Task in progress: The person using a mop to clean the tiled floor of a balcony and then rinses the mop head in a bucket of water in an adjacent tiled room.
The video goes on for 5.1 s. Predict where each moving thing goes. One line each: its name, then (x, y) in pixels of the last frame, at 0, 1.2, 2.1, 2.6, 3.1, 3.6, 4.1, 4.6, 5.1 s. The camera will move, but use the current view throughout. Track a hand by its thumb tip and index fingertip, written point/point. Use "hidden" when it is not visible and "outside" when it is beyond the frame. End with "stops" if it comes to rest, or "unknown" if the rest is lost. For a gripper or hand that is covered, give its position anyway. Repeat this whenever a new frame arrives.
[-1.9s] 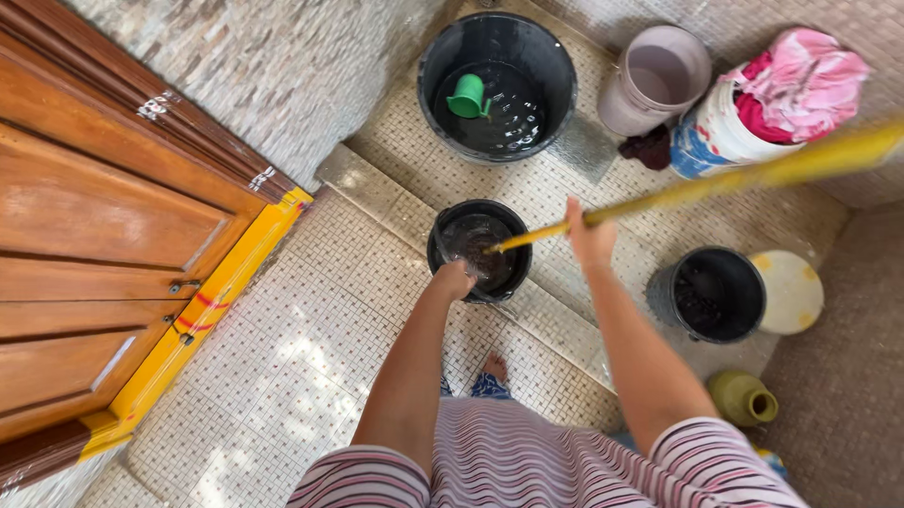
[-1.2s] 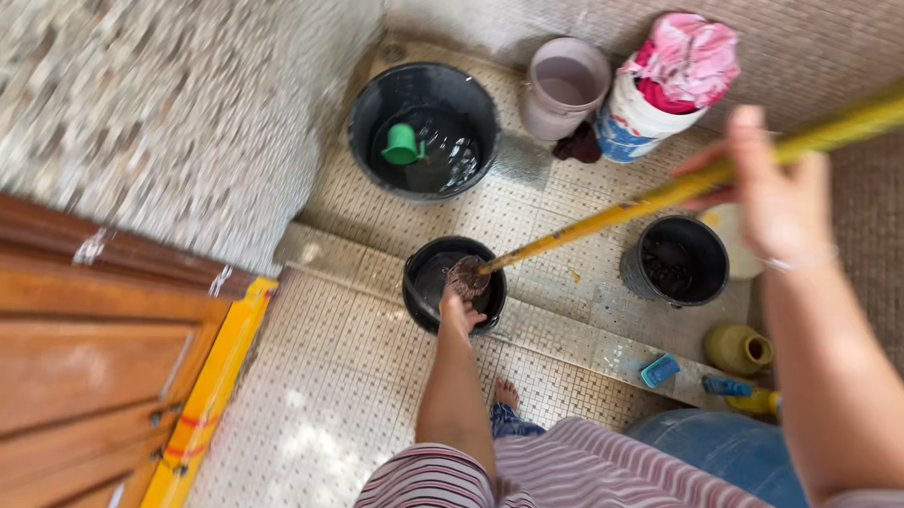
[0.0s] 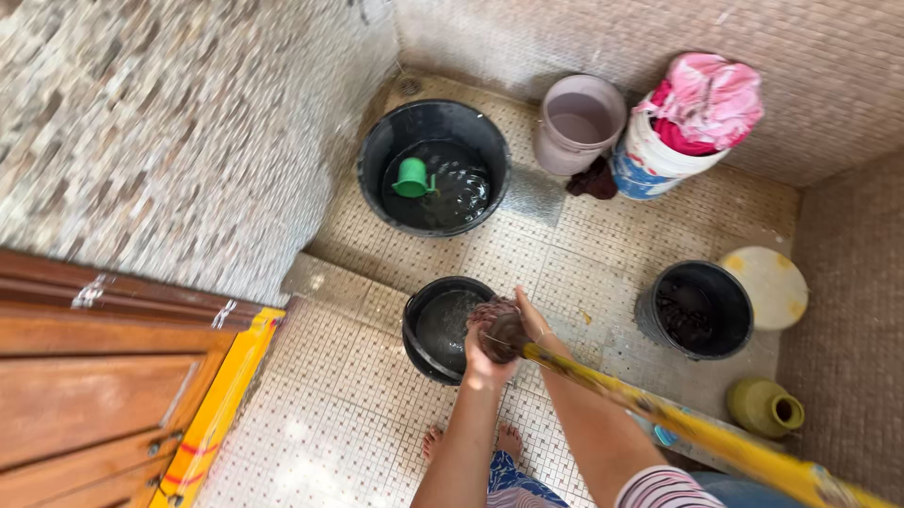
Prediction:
yellow-handled string mop: (636, 404) (619, 410) (600, 432) (612, 413) (624, 402) (628, 396) (635, 383) (634, 376) (641, 387)
left hand: (483, 316)/(503, 307) (490, 327)/(517, 316) (479, 313)/(505, 307) (485, 305)/(505, 312) (430, 265)/(470, 257) (466, 274)/(489, 267) (483, 270)/(494, 267) (485, 272)/(498, 262) (476, 279)/(493, 271)
right hand: (517, 283)/(493, 304) (499, 279)/(497, 276) (533, 297)/(523, 271) (515, 291)/(513, 265) (526, 279)/(508, 268) (489, 265)/(498, 266) (485, 262)/(492, 264) (493, 269)/(505, 275) (492, 268)/(507, 281)

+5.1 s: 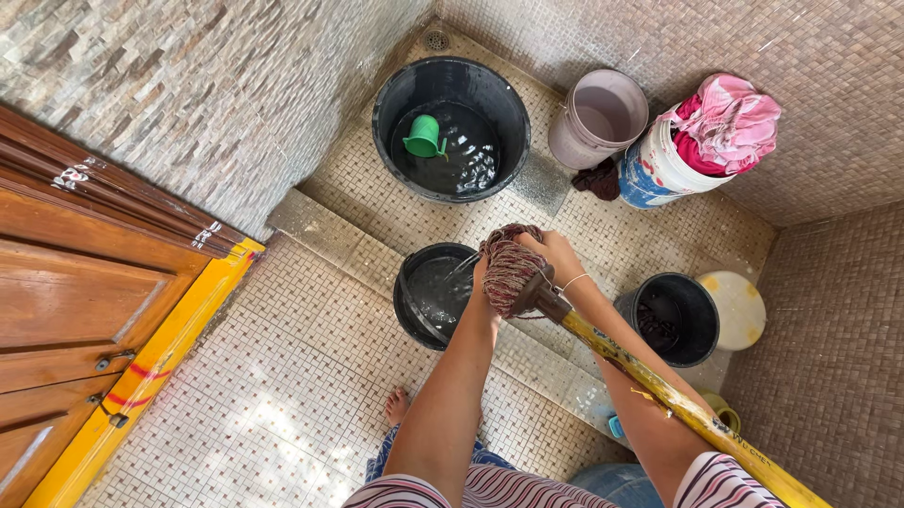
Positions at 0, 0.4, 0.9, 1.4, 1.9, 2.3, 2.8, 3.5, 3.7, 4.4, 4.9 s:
yellow-handled string mop: (643, 375) (639, 372) (634, 377) (640, 379) (653, 360) (643, 310) (657, 239) (640, 252) (604, 241) (465, 302) (522, 346)
left hand: (498, 246)/(516, 242) (492, 248)/(507, 243) (472, 223)/(466, 229) (563, 349)/(603, 314) (585, 330)/(595, 310) (543, 279)/(542, 268) (506, 274)/(506, 265) (630, 316)/(623, 252) (603, 311)/(590, 280) (451, 308)/(455, 301) (550, 419)/(552, 412)
right hand: (520, 237)/(528, 254) (518, 241)/(524, 254) (518, 236)/(519, 247) (525, 247)/(532, 261) (545, 236)/(546, 230) (611, 324)/(591, 260) (571, 257)/(569, 257) (555, 261)/(554, 247) (513, 261)/(519, 245) (484, 320)/(498, 321) (523, 389)/(542, 390)

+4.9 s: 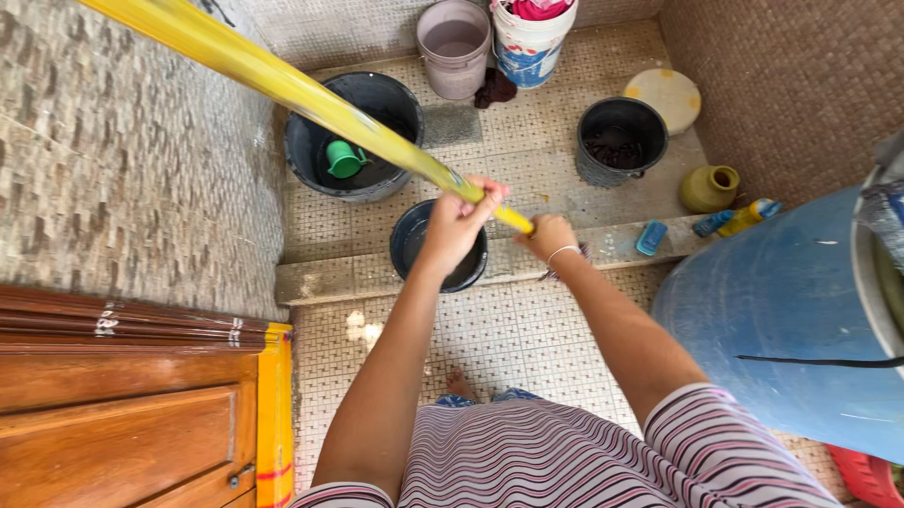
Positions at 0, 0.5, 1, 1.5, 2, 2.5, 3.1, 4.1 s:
yellow-handled string mop: (473, 193) (508, 261) (515, 342) (447, 450) outside outside outside outside
left hand: (495, 195)/(497, 193) (545, 269)/(536, 258) (543, 334)/(539, 339) (463, 441)/(466, 440) outside outside outside outside
right hand: (516, 239)/(532, 231) (516, 287)/(524, 280) (517, 331)/(514, 317) (465, 413)/(464, 405) outside outside outside outside

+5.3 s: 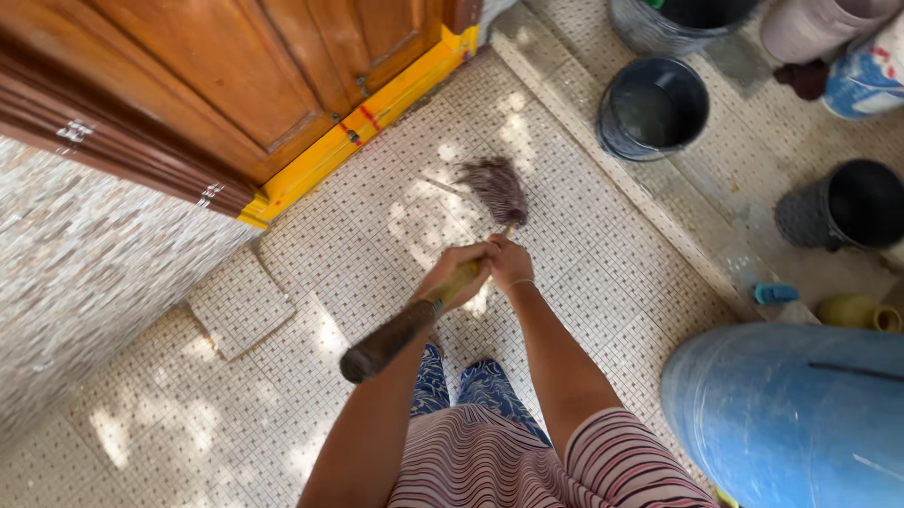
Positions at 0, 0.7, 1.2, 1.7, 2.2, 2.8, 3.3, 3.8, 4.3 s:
yellow-handled string mop: (477, 265) (497, 238) (372, 137) (358, 74) (458, 154) (579, 205) (528, 139) (554, 197) (541, 232)
left hand: (485, 267)/(498, 260) (512, 228)/(495, 242) (353, 122)/(362, 131) (347, 30)/(358, 46) (437, 130)/(450, 139) (592, 187)/(587, 195) (499, 77)/(501, 87) (545, 156)/(550, 165) (557, 216)/(559, 221)
right hand: (488, 254)/(482, 245) (505, 237)/(514, 230) (384, 141)/(383, 138) (380, 91)/(381, 89) (477, 162)/(478, 162) (586, 214)/(596, 224) (493, 140)/(497, 149) (549, 212)/(559, 209) (539, 263)/(554, 260)

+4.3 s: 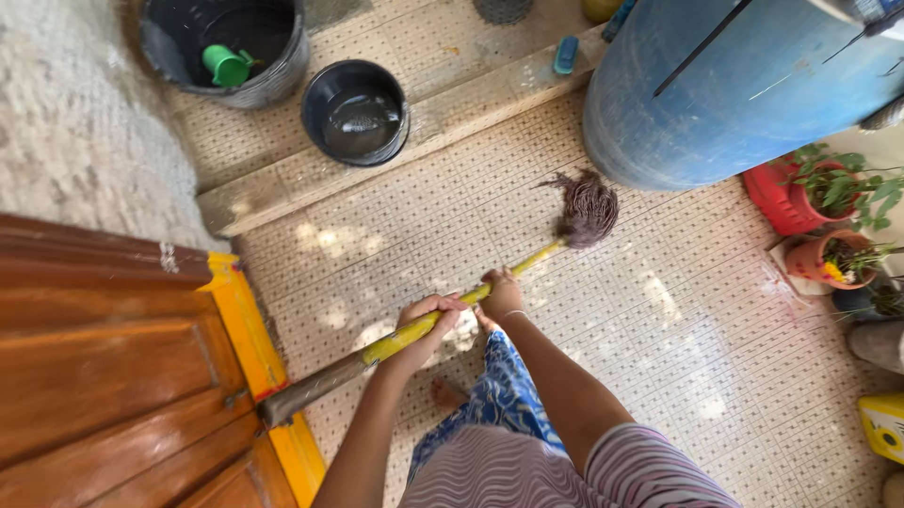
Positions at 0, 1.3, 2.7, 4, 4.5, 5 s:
yellow-handled string mop: (459, 303) (446, 355) (519, 390) outside outside outside
left hand: (457, 313)/(463, 311) (465, 377)/(476, 368) (519, 403)/(531, 410) outside outside outside
right hand: (483, 294)/(484, 279) (452, 337)/(455, 326) (524, 370)/(524, 354) outside/(525, 505) (723, 499)/(727, 488) outside

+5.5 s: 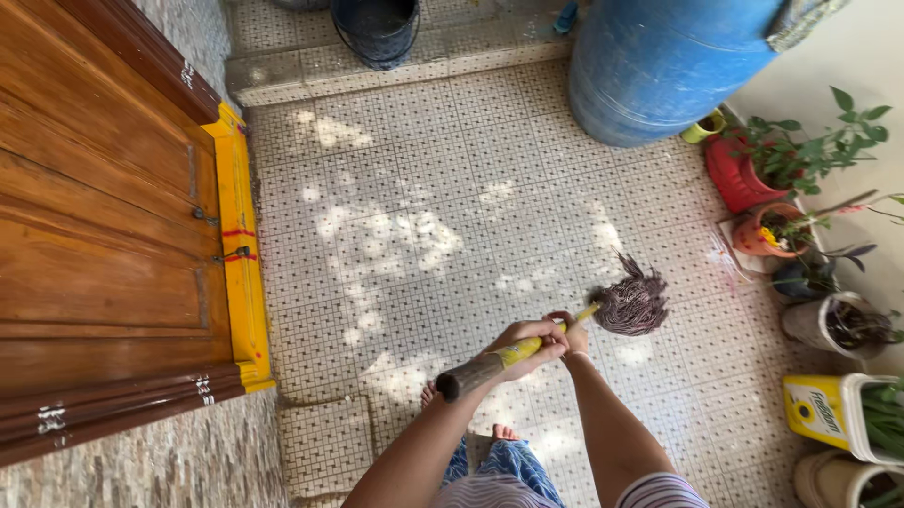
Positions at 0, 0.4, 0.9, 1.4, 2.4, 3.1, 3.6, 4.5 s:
yellow-handled string mop: (551, 334) (407, 284) (254, 352) (304, 331) (535, 194) (350, 266) (252, 412) (549, 356)
left hand: (561, 352)/(561, 348) (400, 287)/(405, 280) (217, 379)/(222, 368) (281, 344)/(293, 332) (547, 164)/(545, 175) (327, 298)/(344, 291) (194, 452)/(210, 430) (549, 357)/(560, 360)
right hand: (543, 318)/(545, 312) (421, 279)/(421, 266) (259, 361)/(270, 348) (335, 322)/(338, 316) (542, 199)/(556, 199) (357, 281)/(348, 272) (281, 396)/(283, 392) (582, 353)/(581, 340)

